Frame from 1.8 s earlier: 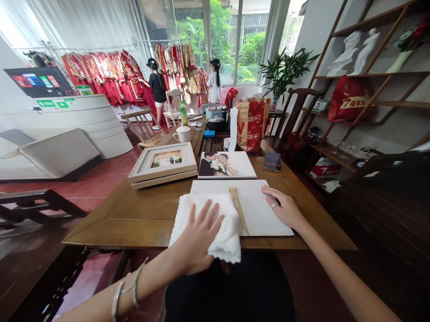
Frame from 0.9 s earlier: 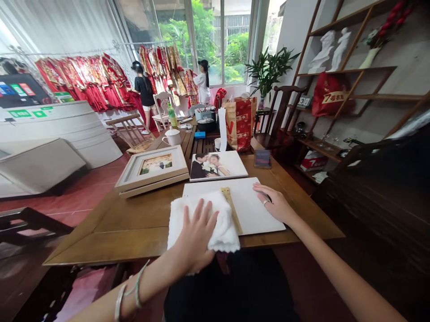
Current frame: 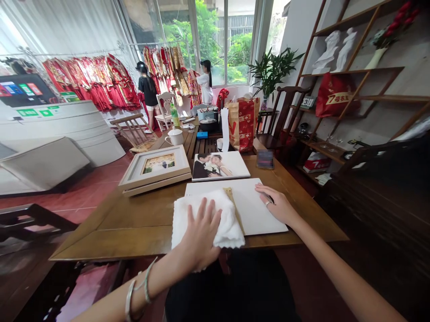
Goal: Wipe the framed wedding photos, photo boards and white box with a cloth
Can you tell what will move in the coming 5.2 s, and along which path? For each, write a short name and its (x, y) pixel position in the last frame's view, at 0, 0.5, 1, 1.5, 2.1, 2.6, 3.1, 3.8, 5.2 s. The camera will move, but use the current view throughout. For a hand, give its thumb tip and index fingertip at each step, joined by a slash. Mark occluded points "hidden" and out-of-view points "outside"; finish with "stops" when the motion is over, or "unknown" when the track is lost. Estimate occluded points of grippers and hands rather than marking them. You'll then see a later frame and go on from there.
white cloth: (206, 221) (212, 200) (219, 202) (240, 220) (239, 205) (245, 209) (246, 213) (237, 202) (240, 191)
left hand: (217, 247)/(220, 213) (229, 216)/(224, 192) (234, 215)/(231, 190) (261, 249)/(262, 211) (258, 226)/(257, 196) (265, 232)/(263, 199) (267, 237)/(264, 202) (256, 221)/(254, 192) (253, 207)/(256, 184)

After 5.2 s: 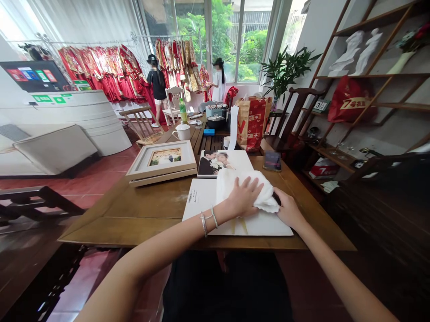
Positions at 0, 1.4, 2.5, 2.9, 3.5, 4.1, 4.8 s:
white cloth: (245, 191) (244, 207) (245, 192) (243, 225) (234, 212) (222, 192) (206, 188)
left hand: (258, 208)/(263, 185) (261, 230)/(262, 198) (260, 212)/(262, 187) (262, 251)/(264, 215) (248, 236)/(250, 203) (231, 208)/(237, 187) (211, 202)/(219, 185)

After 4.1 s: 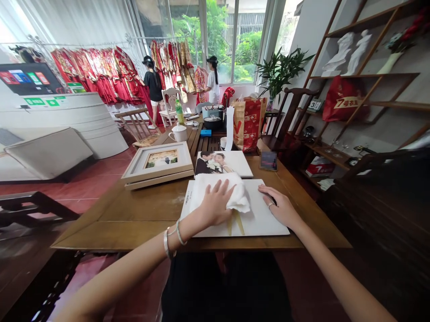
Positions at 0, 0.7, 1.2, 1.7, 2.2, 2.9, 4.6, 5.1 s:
white cloth: (219, 193) (203, 190) (197, 212) (180, 202) (138, 212) stops
large dark photo board with white back and stand: (233, 207) (233, 207) (234, 207) (234, 207) (230, 207) (221, 212) (291, 234) (276, 226)
white photo board with couple close-up: (223, 164) (223, 164) (223, 164) (223, 164) (223, 164) (223, 164) hidden (233, 154)
left hand: (229, 209)/(234, 188) (208, 203)/(216, 186) (195, 232)/(214, 203) (182, 221)/(193, 197) (178, 244)/(184, 215) (184, 219)/(186, 210) unknown
right hand: (264, 197)/(256, 191) (265, 197)/(256, 191) (264, 197)/(256, 191) (265, 197)/(256, 191) (261, 205)/(260, 193) (251, 250)/(257, 206) (315, 234)/(318, 225) (293, 231)/(297, 219)

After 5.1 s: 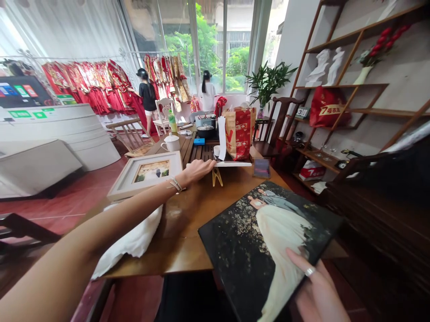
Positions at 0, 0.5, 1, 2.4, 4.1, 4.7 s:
large dark photo board with white back and stand: (270, 240) (239, 191) (228, 175) (222, 179) (226, 187) (226, 187)
white photo board with couple close-up: (225, 164) (221, 147) (221, 150) (225, 163) (221, 172) (220, 171)
left hand: (205, 166)/(211, 165) (192, 147)/(200, 146) (194, 150)/(201, 149) (204, 166)/(210, 164) (206, 185)/(214, 174) (124, 184)/(121, 187)
right hand: (287, 245)/(291, 230) (240, 195)/(249, 183) (226, 173)/(232, 171) (220, 179)/(217, 181) (221, 191)/(214, 185) (219, 190)/(213, 189)

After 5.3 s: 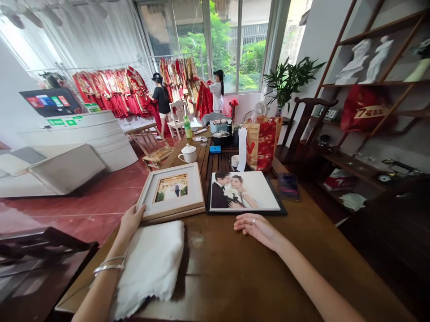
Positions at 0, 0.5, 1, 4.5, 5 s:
right hand: (241, 220)/(239, 220) (230, 220)/(228, 223) (188, 189)/(192, 185) unknown

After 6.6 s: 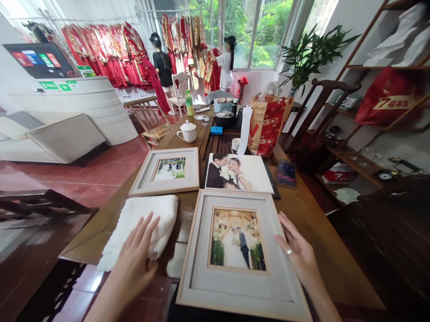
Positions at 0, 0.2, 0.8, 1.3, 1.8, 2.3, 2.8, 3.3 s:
white cloth: (141, 228) (141, 227) (200, 214) (199, 262) (208, 239) (224, 226) (238, 278) (250, 213)
left hand: (149, 253)/(161, 220) (146, 241)/(158, 220) (202, 235)/(220, 202) (206, 286)/(227, 243) (218, 263)/(230, 221) (233, 251)/(243, 209) (247, 293)/(269, 265) (265, 236)/(270, 203)

